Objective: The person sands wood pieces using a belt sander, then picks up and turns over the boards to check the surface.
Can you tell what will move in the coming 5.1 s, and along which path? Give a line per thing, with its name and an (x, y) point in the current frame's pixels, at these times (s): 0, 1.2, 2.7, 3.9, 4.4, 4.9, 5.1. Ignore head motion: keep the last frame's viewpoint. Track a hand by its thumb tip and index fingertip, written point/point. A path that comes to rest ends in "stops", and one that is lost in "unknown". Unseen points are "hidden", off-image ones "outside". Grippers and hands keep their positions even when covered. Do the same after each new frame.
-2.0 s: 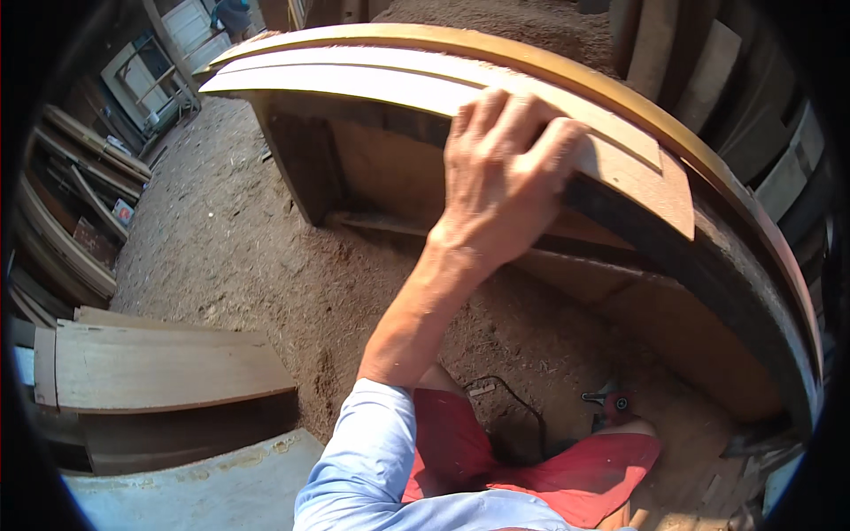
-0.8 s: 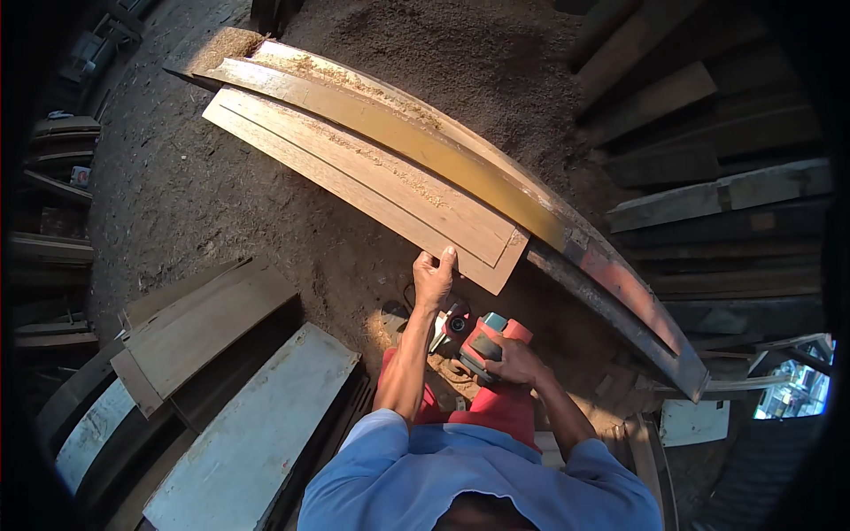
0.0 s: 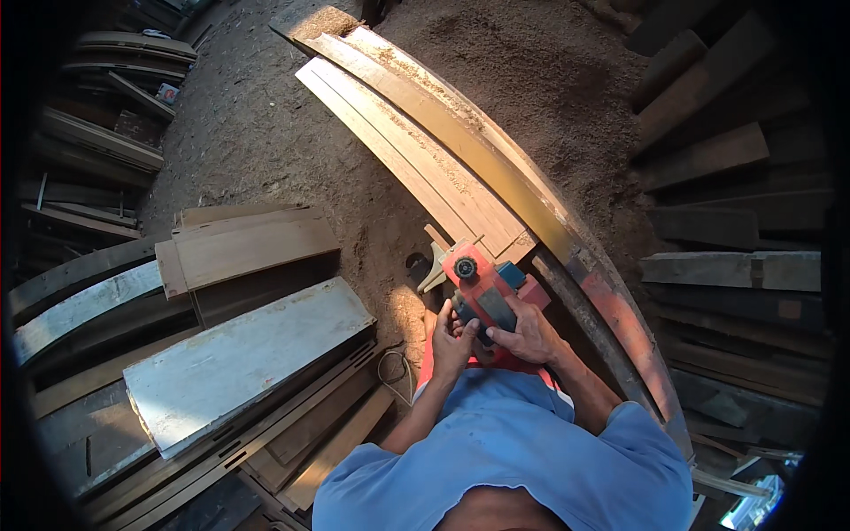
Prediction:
red electric hand planer: (485, 289) (475, 260) (398, 168) (425, 262) (508, 320) (523, 359) (523, 357)
left hand: (477, 321)/(452, 300) (464, 285)/(456, 272) (377, 185)/(375, 180) (366, 193)/(363, 193) (358, 136)/(361, 142) (399, 172)/(401, 173) (384, 171)/(391, 170)
right hand: (494, 336)/(492, 303) (474, 290)/(475, 260) (371, 182)/(389, 172) (408, 267)/(419, 259) (497, 318)/(509, 322) (535, 353)/(544, 349) (537, 354)/(548, 354)

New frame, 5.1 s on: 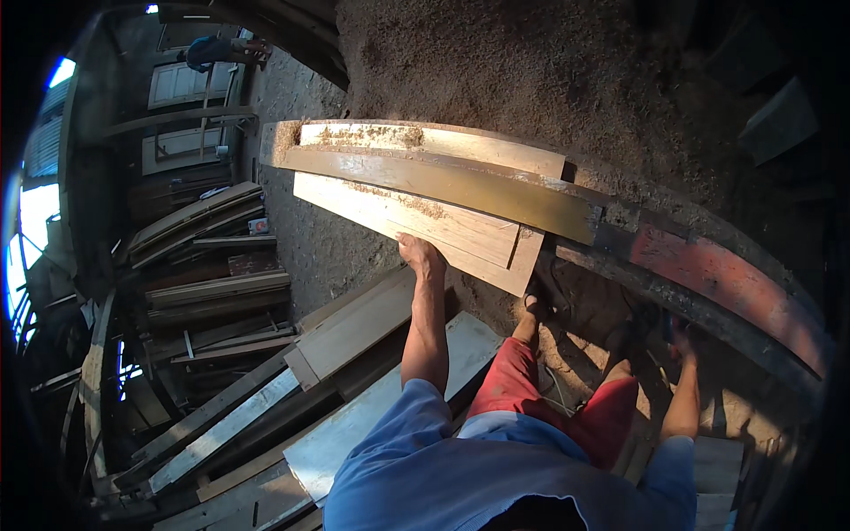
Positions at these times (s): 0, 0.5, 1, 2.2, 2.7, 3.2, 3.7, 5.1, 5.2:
red electric hand planer: (667, 327) hidden hidden (565, 316) stops
small grooved wooden block: (301, 369) (301, 369) (301, 369) (301, 369) (315, 368) (385, 299) (409, 263) (345, 213) (338, 209)
left hand: (396, 231)/(410, 220) (395, 226)/(402, 215) (394, 230)/(402, 219) (333, 323)/(319, 332) (319, 367)/(310, 376) (372, 311)/(384, 296) (402, 265)/(416, 254) (333, 210)/(346, 204) (325, 205)/(337, 200)
right hand: (675, 323)/(690, 315) (683, 338)/(695, 337) (677, 340)/(690, 339) (425, 161)/(428, 129) (424, 163)/(429, 126) (417, 175)/(422, 133) (410, 180)/(415, 139) (419, 182)/(417, 142) (420, 183)/(418, 143)

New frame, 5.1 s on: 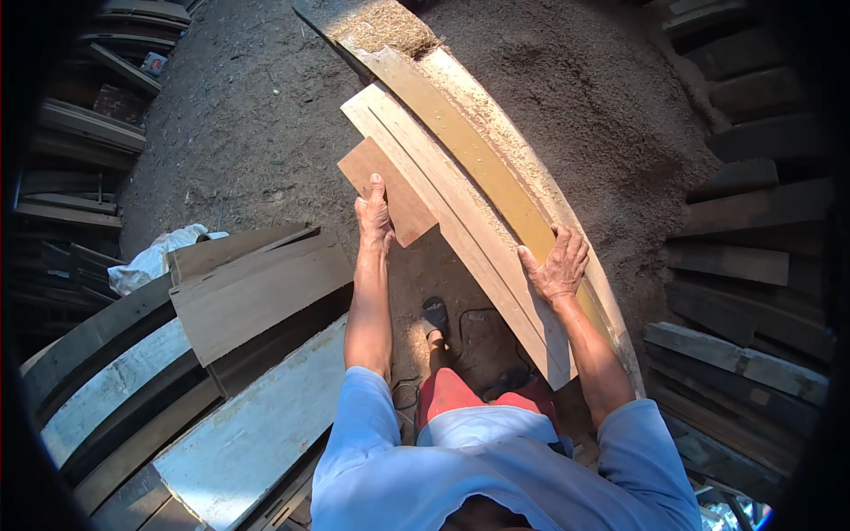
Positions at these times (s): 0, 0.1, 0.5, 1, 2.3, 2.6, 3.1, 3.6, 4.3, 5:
small grooved wooden block: (389, 191) (375, 173) (361, 155) (478, 311) (527, 373) (508, 351) (494, 330) (487, 321) (500, 333) (431, 247)
left hand: (377, 174)/(382, 170) (360, 153)/(366, 152) (356, 145)/(359, 140) (477, 304)/(459, 287) (534, 379)/(530, 367) (512, 345)/(502, 328) (495, 322)/(488, 307) (437, 325)/(457, 309) (475, 345)/(476, 321) (439, 239)/(443, 233)
right hand: (522, 251)/(556, 226) (523, 253)/(557, 228) (524, 254)/(557, 227) (512, 240)/(549, 214) (514, 236)/(552, 211) (515, 237)/(552, 212) (515, 236)/(554, 211) (514, 237)/(551, 213) (529, 249)/(564, 224) (529, 254)/(566, 228)

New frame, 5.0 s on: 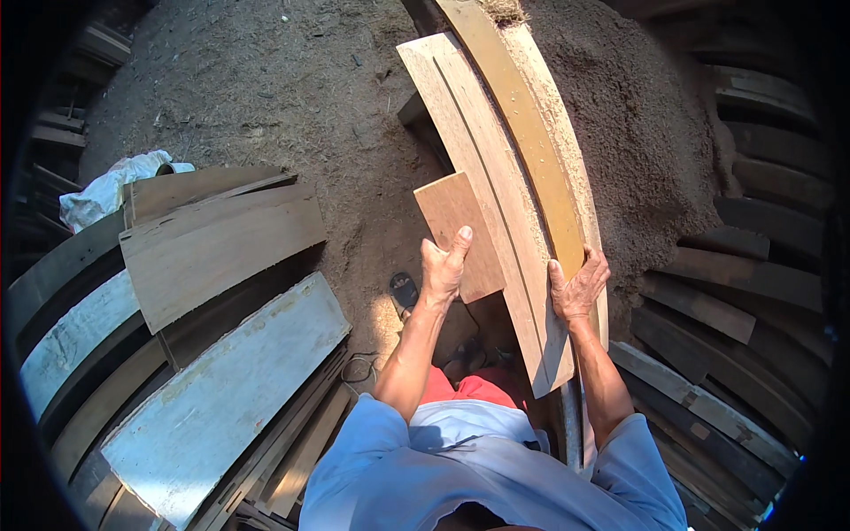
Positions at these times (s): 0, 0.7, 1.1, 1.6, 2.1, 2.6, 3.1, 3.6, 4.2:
small grooved wooden block: (460, 236) (431, 148) (505, 328) (525, 403) (512, 346) (430, 143) (447, 180) (510, 355) (450, 389)
left hand: (470, 230)/(468, 221) (420, 127)/(417, 126) (493, 307)/(479, 285) (522, 393)/(516, 381) (500, 317)/(486, 298) (409, 111)/(406, 112) (427, 149)/(422, 144) (501, 331)/(489, 315) (435, 352)/(431, 337)
right hand: (548, 263)/(587, 246) (542, 261)/(580, 245) (538, 248)/(580, 231) (536, 245)/(577, 226) (541, 252)/(579, 235) (541, 262)/(579, 244) (540, 261)/(579, 242) (538, 251)/(575, 233) (564, 348)/(589, 333)

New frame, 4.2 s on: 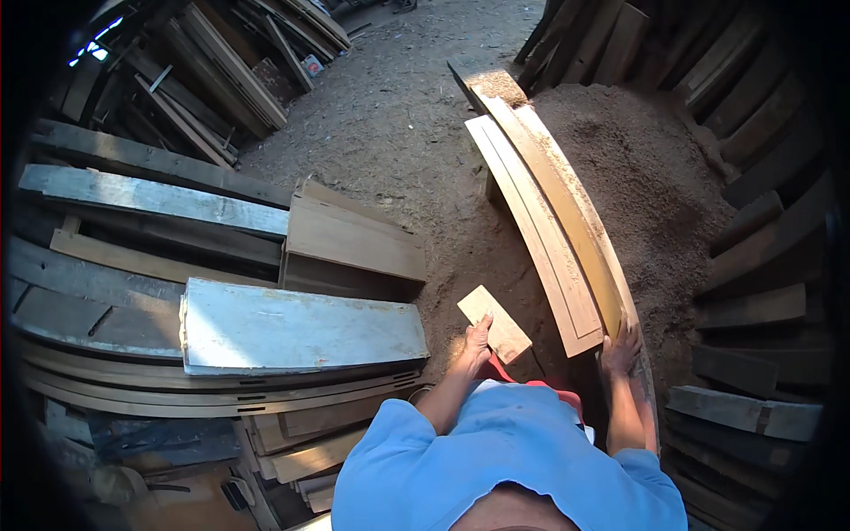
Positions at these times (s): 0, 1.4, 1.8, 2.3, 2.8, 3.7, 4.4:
long light wooden raised panel: (545, 226) (545, 226) (545, 226) (547, 242) (513, 254) (486, 260) (541, 230)
small grooved wooden block: (494, 324) (289, 228) stops
left hand: (491, 313)/(491, 311) (416, 231)/(403, 224) (523, 216)/(517, 225) (526, 200)/(531, 206) (493, 217)/(493, 215) (458, 262)/(454, 262) (507, 178)/(508, 185)
right hand: (607, 338)/(624, 314) (596, 351)/(622, 350) (605, 364)/(641, 359) (600, 380)/(630, 370) (610, 380)/(638, 367) (614, 382)/(645, 367) (603, 352)/(619, 342)

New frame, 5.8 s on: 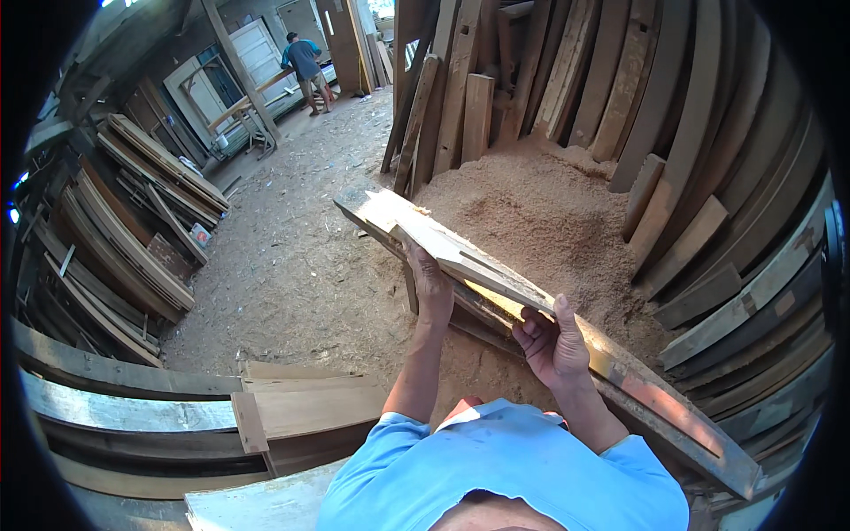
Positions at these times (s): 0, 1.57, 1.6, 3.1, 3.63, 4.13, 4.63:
long light wooden raised panel: (458, 255) (479, 294) (477, 295) (486, 282) (427, 268) (350, 249) (334, 292)
left hand: (422, 254)/(407, 232) (474, 331)/(469, 314) (477, 334)/(472, 317) (498, 329)/(493, 338) (464, 334)/(455, 349) (349, 321)/(334, 295) (350, 364)/(317, 337)
right hand: (567, 296)/(544, 302) (583, 338)/(566, 330) (582, 342)/(567, 335) (596, 375)/(583, 376) (572, 354)/(559, 354) (560, 279)/(547, 285) (525, 295)/(520, 309)

